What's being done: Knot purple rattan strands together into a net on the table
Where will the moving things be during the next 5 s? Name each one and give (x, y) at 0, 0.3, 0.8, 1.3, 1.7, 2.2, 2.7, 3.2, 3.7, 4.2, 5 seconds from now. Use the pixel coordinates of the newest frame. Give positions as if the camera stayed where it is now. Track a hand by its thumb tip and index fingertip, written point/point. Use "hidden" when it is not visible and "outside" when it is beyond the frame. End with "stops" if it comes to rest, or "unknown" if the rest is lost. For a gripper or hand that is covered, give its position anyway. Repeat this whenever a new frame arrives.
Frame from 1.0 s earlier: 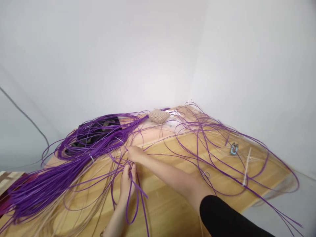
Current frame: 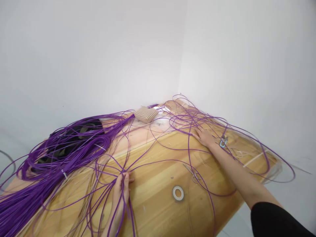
knotted purple rattan net: (123, 172) (124, 171) (125, 175) (125, 182) (125, 182) (125, 182) (125, 182) (125, 182) (125, 182) (128, 181) (132, 175)
small bunch of purple rattan strands: (119, 196) (122, 195) (106, 208) outside outside outside outside outside stops
single purple rattan strand: hidden hidden hidden (110, 208) (138, 204) (207, 131) (186, 148) (171, 160) (159, 171) (174, 159) (168, 151)
right hand: (194, 134)/(195, 128) (198, 132)/(196, 129) (159, 180)/(160, 175) (131, 199)/(128, 198) (130, 205)/(126, 213) (206, 133)/(207, 132) (186, 152)/(184, 144) (171, 166)/(169, 158) (158, 180)/(158, 173) (174, 161)/(174, 157) (164, 171)/(161, 166)

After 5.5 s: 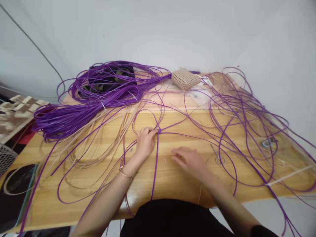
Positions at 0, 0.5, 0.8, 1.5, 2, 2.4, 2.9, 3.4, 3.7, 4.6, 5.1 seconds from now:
small roll of tape: (199, 164) (199, 164) (199, 164) (199, 164) (199, 164) (199, 164) (198, 164) (187, 155) (190, 160) (190, 159) (195, 166)
left hand: (151, 135)/(158, 132) (156, 135)/(158, 133) (159, 136)/(158, 132) (156, 134)/(158, 132) (158, 134)/(160, 133) (160, 134)/(161, 135) (159, 135)/(162, 133) (179, 151)/(181, 152) (186, 156)/(188, 162) (183, 159)/(183, 158) (178, 169)/(186, 160)
right hand: (177, 155)/(174, 152) (167, 161)/(165, 160) (167, 154)/(166, 154) (163, 133)/(164, 134) (184, 134)/(185, 134) (203, 149)/(201, 149) (199, 161)/(198, 161) (189, 155)/(186, 150) (190, 159)/(188, 151) (194, 171)/(195, 158) (201, 167)/(201, 161)

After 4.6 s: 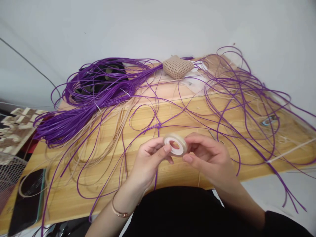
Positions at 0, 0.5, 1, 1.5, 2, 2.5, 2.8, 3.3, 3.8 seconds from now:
small roll of tape: (175, 145) (180, 150) (182, 154) (185, 156) (184, 160) (184, 159) (183, 159) (182, 158) (178, 164)
left hand: (173, 146)/(174, 146) (169, 156)/(173, 146) (174, 165)/(184, 153) (174, 166)/(186, 156) (181, 169)/(190, 163) (179, 171)/(185, 166) (181, 169)/(187, 160) (180, 169)/(181, 160) (180, 166)/(183, 162)
right hand: (183, 156)/(183, 143) (191, 152)/(188, 145) (192, 152)/(188, 146) (195, 154)/(189, 148) (195, 157)/(190, 152) (196, 158)/(190, 152) (196, 158)/(190, 152) (195, 156)/(189, 151) (188, 159)/(181, 158)

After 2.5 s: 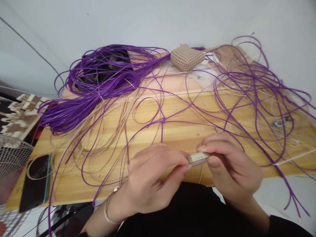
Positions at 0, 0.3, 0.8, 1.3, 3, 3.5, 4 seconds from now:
small roll of tape: (198, 159) (197, 158) (196, 157) (189, 162) (197, 165) (196, 162) (196, 162)
left hand: (186, 169)/(194, 164) (188, 167)/(198, 159) (188, 167)/(189, 158) (187, 163)/(189, 159) (193, 171)/(196, 165) (190, 159)/(198, 164) (195, 162)/(198, 164)
right hand: (205, 157)/(200, 150) (204, 157)/(200, 150) (204, 154)/(198, 149) (196, 157)/(188, 155) (202, 158)/(197, 151) (204, 153)/(194, 149) (205, 151)/(195, 148)

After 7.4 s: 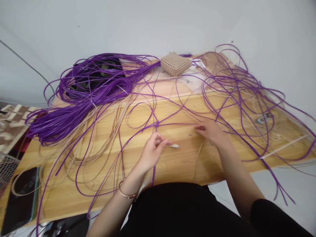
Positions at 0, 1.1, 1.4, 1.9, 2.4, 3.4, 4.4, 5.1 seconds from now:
small roll of tape: (174, 145) (176, 148) (176, 147) (174, 146) (173, 146) hidden (176, 146) (172, 153)
beige rattan strand: (200, 149) (199, 151) (196, 162) (199, 147) (199, 147) (201, 144) (201, 142) (196, 167)
left hand: (169, 140)/(163, 142) (171, 137)/(165, 139) (170, 136)/(165, 138) (170, 135)/(166, 136) (171, 140)/(168, 138) (167, 141)/(168, 135) (170, 140)/(168, 139) (173, 141)/(172, 140)
right hand: (197, 130)/(194, 130) (186, 134)/(184, 131) (172, 135)/(172, 134) (168, 134)/(169, 135) (168, 136)/(169, 136) (166, 137)/(169, 138) (171, 140)/(171, 141) (172, 144)/(171, 144)

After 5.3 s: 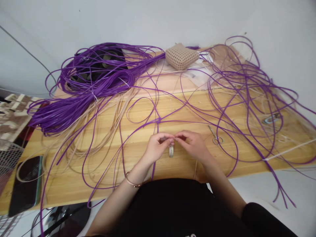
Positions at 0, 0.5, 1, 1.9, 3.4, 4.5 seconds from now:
left hand: (176, 140)/(175, 138) (175, 144)/(174, 142) (174, 142)/(171, 138) (177, 146)/(174, 139) (179, 144)/(180, 148) (179, 144)/(177, 146)
right hand: (176, 138)/(174, 139) (176, 139)/(172, 140) (175, 140)/(171, 141) (177, 140)/(176, 141) (185, 145)/(182, 146) (182, 146)/(180, 145)

